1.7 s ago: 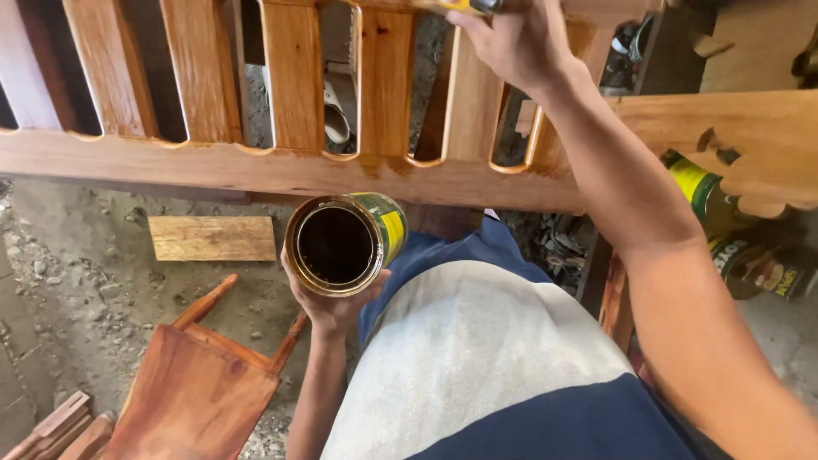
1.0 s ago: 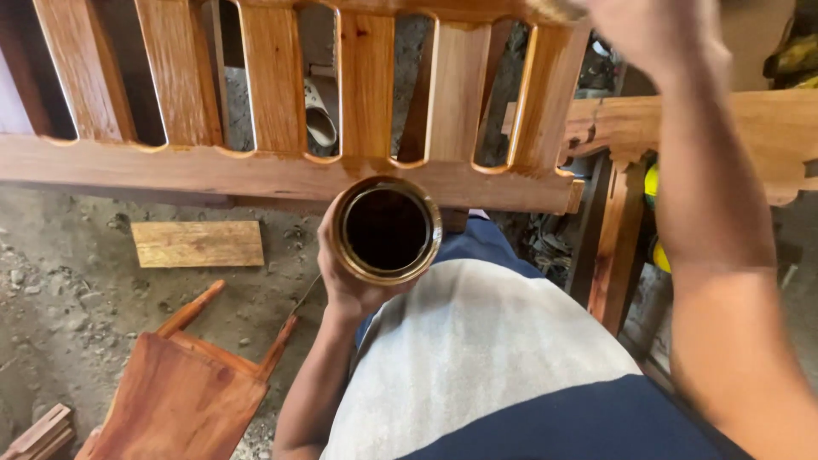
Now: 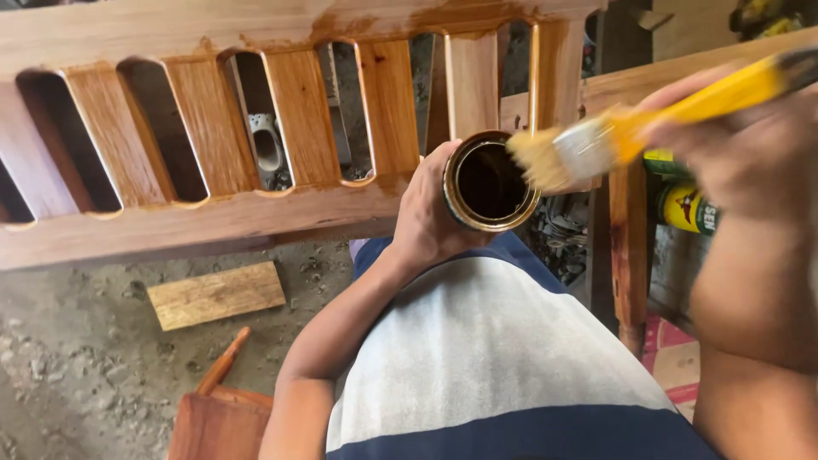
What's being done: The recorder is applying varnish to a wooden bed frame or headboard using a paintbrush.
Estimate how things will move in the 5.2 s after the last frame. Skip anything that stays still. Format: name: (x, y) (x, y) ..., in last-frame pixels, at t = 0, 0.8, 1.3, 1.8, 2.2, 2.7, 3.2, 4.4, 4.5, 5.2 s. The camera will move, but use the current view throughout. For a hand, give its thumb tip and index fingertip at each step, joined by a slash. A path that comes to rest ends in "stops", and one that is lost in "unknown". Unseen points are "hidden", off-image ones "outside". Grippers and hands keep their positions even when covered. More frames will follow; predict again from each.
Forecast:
green and yellow varnish can: (491, 181) (516, 195) (398, 213) (357, 232) (354, 236) (347, 219) (352, 210) (466, 193) (476, 191) (508, 195)
yellow-handled paintbrush: (639, 128) (637, 233) (554, 128) (556, 83) (549, 88) (529, 150) (539, 99) (630, 137) (622, 147) (618, 212)
left hand: (498, 226)/(459, 142) (501, 243)/(487, 151) (407, 248)/(370, 178) (402, 268)/(322, 222) (398, 262)/(314, 219) (395, 249)/(311, 205) (397, 245)/(317, 203) (483, 228)/(430, 155) (488, 229)/(441, 157) (501, 244)/(472, 161)
right hand: (639, 127)/(648, 106) (624, 217)/(648, 221) (551, 129)/(559, 122) (542, 96)/(549, 89) (545, 83)/(548, 80) (524, 142)/(525, 140) (528, 112)/(536, 112) (630, 139)/(635, 133) (626, 148)/(631, 138) (600, 200)/(625, 199)

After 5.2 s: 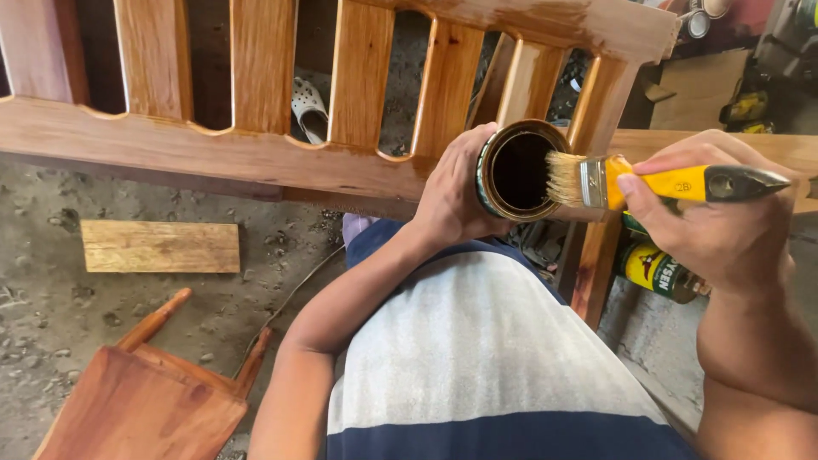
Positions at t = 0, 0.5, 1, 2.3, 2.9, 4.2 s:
green and yellow varnish can: (523, 170) (439, 191) (368, 214) (368, 206) (379, 207) (456, 190)
yellow-handled paintbrush: (639, 183) (608, 118) (529, 145) (535, 95) (525, 145) (659, 64)
left hand: (508, 223)/(493, 129) (462, 239)/(411, 155) (411, 242)/(327, 187) (411, 241)/(326, 182) (422, 238)/(339, 179) (473, 229)/(415, 150)
right hand: (622, 170)/(648, 171) (601, 125)/(612, 112) (522, 143)/(522, 136) (522, 129)/(518, 120) (525, 150)/(529, 142) (655, 85)/(668, 69)

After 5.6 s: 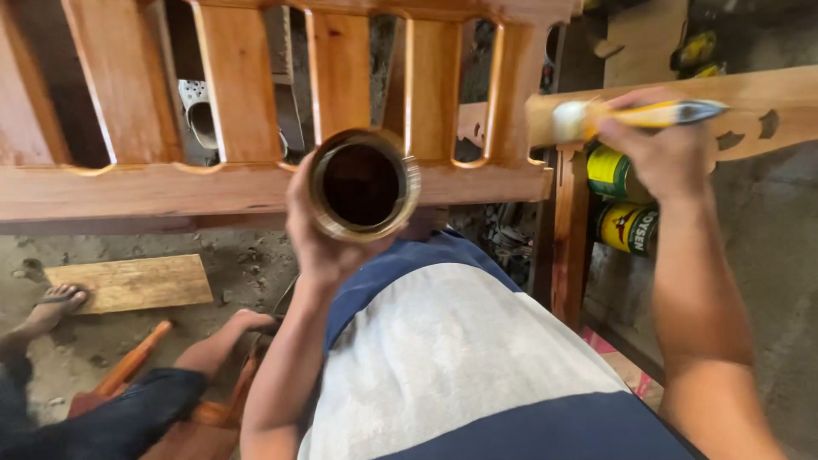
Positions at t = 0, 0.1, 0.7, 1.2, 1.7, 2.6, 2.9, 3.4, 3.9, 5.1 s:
green and yellow varnish can: (362, 184) (341, 198) (317, 204) (320, 195) (331, 201) (336, 198) (338, 200) (343, 214) (324, 226) (436, 187)
yellow-handled paintbrush: (607, 118) (586, 129) (580, 7) (537, 1) (513, 106) (528, 87) (497, 69) (488, 113) (518, 106) (524, 177)
left hand: (409, 233)/(330, 158) (394, 240)/(303, 177) (369, 238)/(280, 200) (370, 234)/(272, 188) (379, 237)/(289, 191) (381, 233)/(291, 184) (385, 237)/(295, 183) (392, 245)/(298, 189) (371, 255)/(274, 202) (441, 232)/(406, 152)
right hand: (607, 124)/(621, 114) (583, 130)/(590, 120) (565, 16)/(567, 16) (522, 20)/(521, 24) (509, 99)/(504, 92) (518, 88)/(519, 79) (515, 18)/(517, 29) (493, 104)/(492, 110) (516, 103)/(521, 95) (514, 174)/(531, 170)

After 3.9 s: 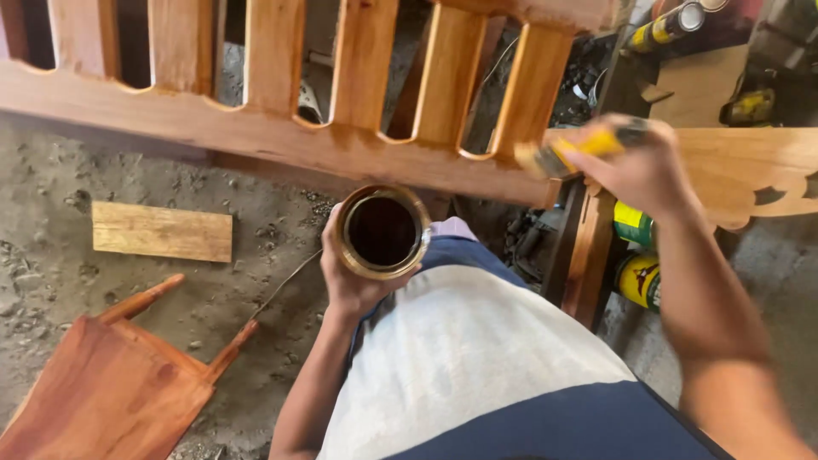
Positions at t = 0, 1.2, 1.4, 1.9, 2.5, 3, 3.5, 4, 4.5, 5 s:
green and yellow varnish can: (382, 231) (488, 212) (490, 211) (461, 214) (417, 144) (454, 150) (465, 159) (467, 154) (454, 156) (449, 152)
yellow-handled paintbrush: (579, 148) (576, 218) (588, 230) (635, 209) (547, 232) (585, 236) (558, 235) (625, 234) (578, 210) (520, 224)
left hand: (418, 264)/(344, 203) (485, 254)/(466, 177) (485, 251)/(467, 175) (472, 254)/(451, 174) (413, 192)/(434, 151) (442, 215)/(441, 104) (461, 221)/(459, 106) (460, 222)/(459, 107) (450, 221)/(440, 110) (448, 220)/(438, 107)
right hand: (577, 146)/(583, 139) (566, 214)/(584, 212) (577, 224)/(594, 221) (649, 211)/(653, 207) (546, 231)/(553, 227) (575, 234)/(585, 238) (564, 230)/(573, 236) (609, 233)/(616, 239) (575, 208)/(586, 212) (531, 220)/(539, 227)

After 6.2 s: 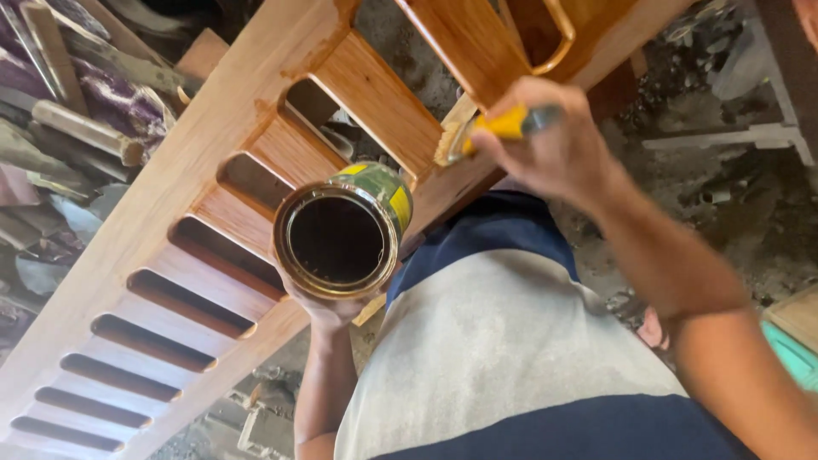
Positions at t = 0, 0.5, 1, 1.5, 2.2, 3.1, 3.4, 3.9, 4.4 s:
green and yellow varnish can: (343, 233) (356, 232) (407, 235) (453, 208) (495, 201) (364, 245) (351, 236) (353, 233) (339, 239)
yellow-handled paintbrush: (492, 130) (579, 123) (602, 94) (607, 202) (646, 234) (675, 101) (683, 110) (806, 23) (691, 99)
left hand: (397, 275)/(296, 223) (404, 274)/(304, 219) (445, 279)/(363, 194) (464, 252)/(402, 172) (498, 249)/(444, 163) (411, 285)/(302, 243) (410, 259)/(338, 257) (402, 259)/(345, 258) (397, 281)/(283, 236)
right hand: (480, 139)/(496, 129) (575, 129)/(586, 129) (601, 102)/(614, 105) (620, 211)/(627, 189) (629, 220)/(656, 221) (679, 107)/(689, 96) (684, 107)/(699, 104) (816, 12)/outside (700, 102)/(723, 93)

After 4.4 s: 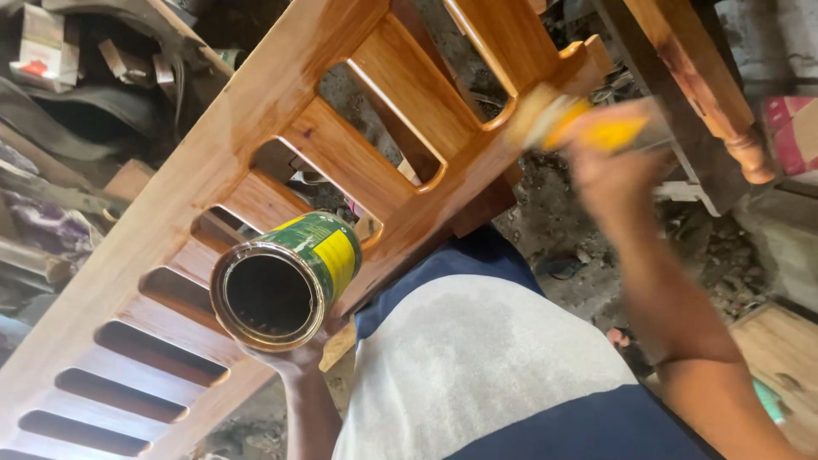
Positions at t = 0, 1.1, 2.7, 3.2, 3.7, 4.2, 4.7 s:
green and yellow varnish can: (285, 281) (292, 282) (313, 270) (322, 273) (330, 270) (412, 247) (443, 256)
yellow-handled paintbrush: (582, 125) (557, 149) (675, 40) (686, 37) (585, 102) (562, 205) (517, 272)
left hand: (344, 315)/(232, 285) (345, 310)/(240, 287) (362, 297)/(275, 274) (368, 302)/(269, 267) (375, 303)/(280, 260) (424, 290)/(363, 220) (454, 293)/(399, 228)
right hand: (590, 127)/(604, 118) (542, 163)/(553, 164) (654, 28)/(666, 29) (657, 41)/(682, 29) (564, 121)/(570, 121) (574, 194)/(579, 186) (502, 273)/(516, 263)

